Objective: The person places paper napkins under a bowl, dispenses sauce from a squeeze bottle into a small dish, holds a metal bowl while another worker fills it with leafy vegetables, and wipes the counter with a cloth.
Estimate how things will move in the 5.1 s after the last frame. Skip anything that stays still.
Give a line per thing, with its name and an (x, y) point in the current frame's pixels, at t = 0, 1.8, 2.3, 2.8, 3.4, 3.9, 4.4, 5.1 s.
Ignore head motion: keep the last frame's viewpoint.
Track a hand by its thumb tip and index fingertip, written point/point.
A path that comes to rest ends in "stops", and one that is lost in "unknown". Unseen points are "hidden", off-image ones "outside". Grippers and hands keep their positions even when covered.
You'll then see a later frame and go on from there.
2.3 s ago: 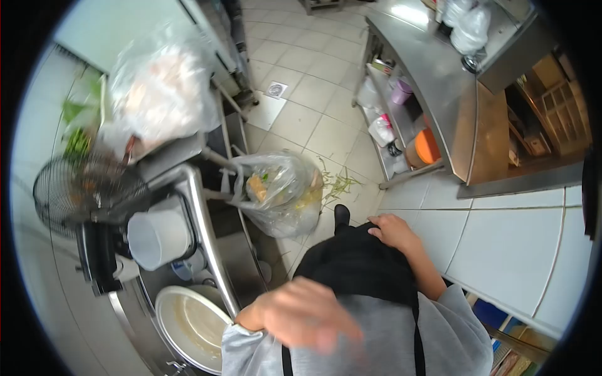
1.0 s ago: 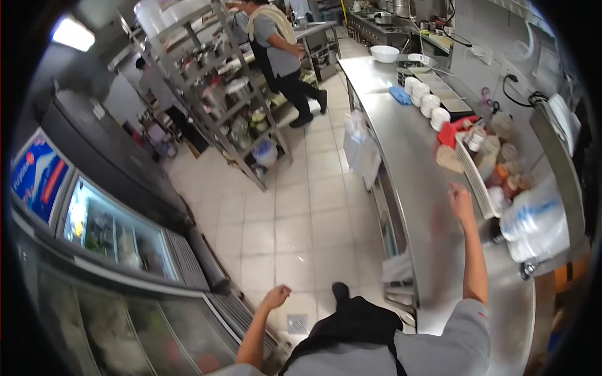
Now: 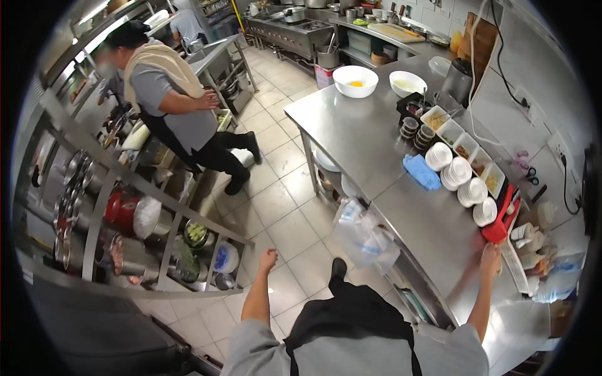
white round plate: (325, 158) hidden hidden hidden (335, 122) (342, 112) stops
white paper napkin: hidden hidden hidden hidden (336, 111) (338, 113) (334, 116) (347, 68)
white paper napkin: hidden hidden hidden hidden hidden (348, 117) (345, 122) (404, 17)

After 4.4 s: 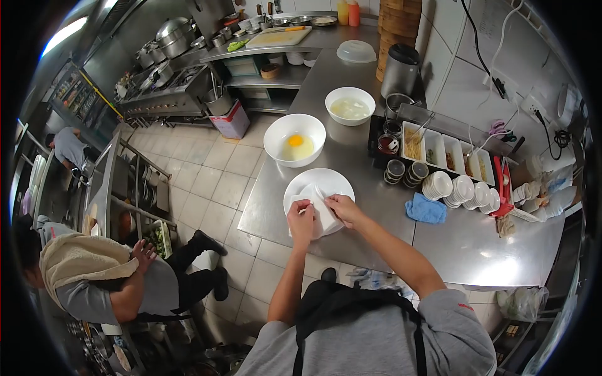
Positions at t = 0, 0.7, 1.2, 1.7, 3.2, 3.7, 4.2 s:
white bowl with egg yolk: (294, 140) (294, 140) (294, 140) (294, 140) (299, 138) (315, 187) (326, 189)
white paper napkin: (310, 212) (298, 148) (276, 182) (277, 200) (317, 196) hidden hidden
white paper napkin: (325, 211) (432, 71) hidden hidden hidden hidden hidden
left hand: (311, 204)/(306, 200) (267, 196)/(268, 198) (258, 199)/(259, 201) (268, 202)/(251, 189) (326, 224)/(322, 208) (300, 233)/(291, 225) (304, 228)/(294, 216)
right hand: (325, 199)/(322, 203) (451, 87)/(442, 87) unknown

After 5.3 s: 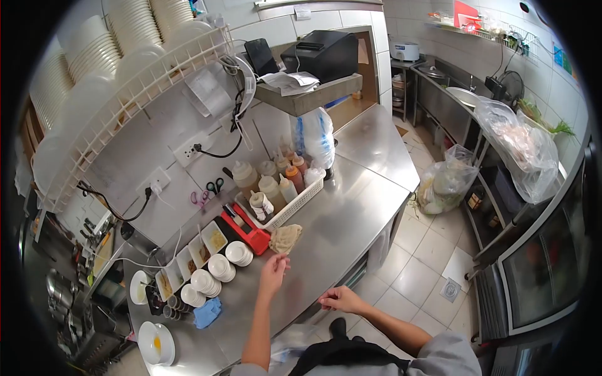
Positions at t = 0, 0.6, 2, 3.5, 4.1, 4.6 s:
small white sauce dish: (218, 265) (215, 262) (283, 219) (349, 146) stops
squeeze bottle of brown sauce: (287, 153) (272, 157) (335, 154) (378, 142) (374, 133) (373, 131)
left hand: (282, 261)/(284, 257) (223, 256)/(222, 252) (281, 225)/(279, 224) (347, 159)/(338, 149) (346, 165)/(338, 158) (345, 165)/(337, 158)
right hand: (323, 299)/(322, 301) (279, 158)/(278, 152) (340, 147)/(339, 139) (380, 146)/(377, 145) (373, 138)/(376, 138) (372, 136)/(373, 135)

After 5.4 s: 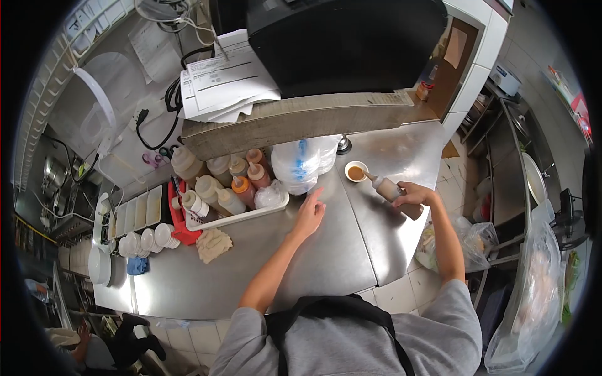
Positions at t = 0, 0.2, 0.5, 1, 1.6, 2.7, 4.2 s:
left hand: (323, 205)/(321, 189) (324, 207)/(323, 190) (324, 209)/(321, 192) (316, 209)/(313, 192) (316, 209)/(312, 191) (301, 225)/(295, 205) outside
right hand: (395, 205)/(395, 189) (396, 203)/(394, 185) (395, 206)/(392, 188) (396, 202)/(398, 189) (397, 196)/(399, 183) (388, 206)/(387, 184) (159, 229)/(161, 214)

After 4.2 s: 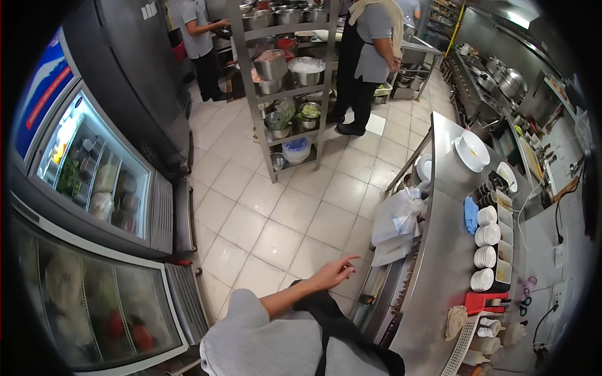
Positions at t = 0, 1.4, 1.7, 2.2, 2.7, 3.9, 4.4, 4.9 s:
left hand: (352, 269)/(358, 256) (228, 162)/(227, 157) (232, 132)/(232, 129) (247, 113)/(249, 111) (234, 115)/(237, 111) (235, 122)/(239, 121) (262, 118)/(267, 120) (311, 126)/(312, 130)
right hand: (504, 316)/(508, 319) (309, 153)/(312, 155) (291, 119)/(292, 123) (290, 49)/(291, 49) (295, 1)/(297, 1) outside (294, 14)/(300, 19) (324, 122)/(325, 123)

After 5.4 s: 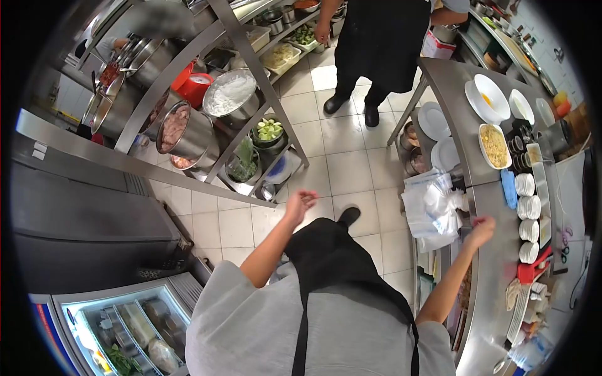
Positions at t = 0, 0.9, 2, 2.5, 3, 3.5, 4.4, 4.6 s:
left hand: (303, 189)/(308, 190) (405, 201)/(408, 198) (425, 262)/(429, 263) (458, 263)/(458, 260) (489, 224)/(485, 227) (472, 206)/(474, 207) (485, 213)/(484, 212) (490, 222)/(490, 222)
right hand: (489, 218)/(480, 218) (495, 231)/(493, 229) unknown

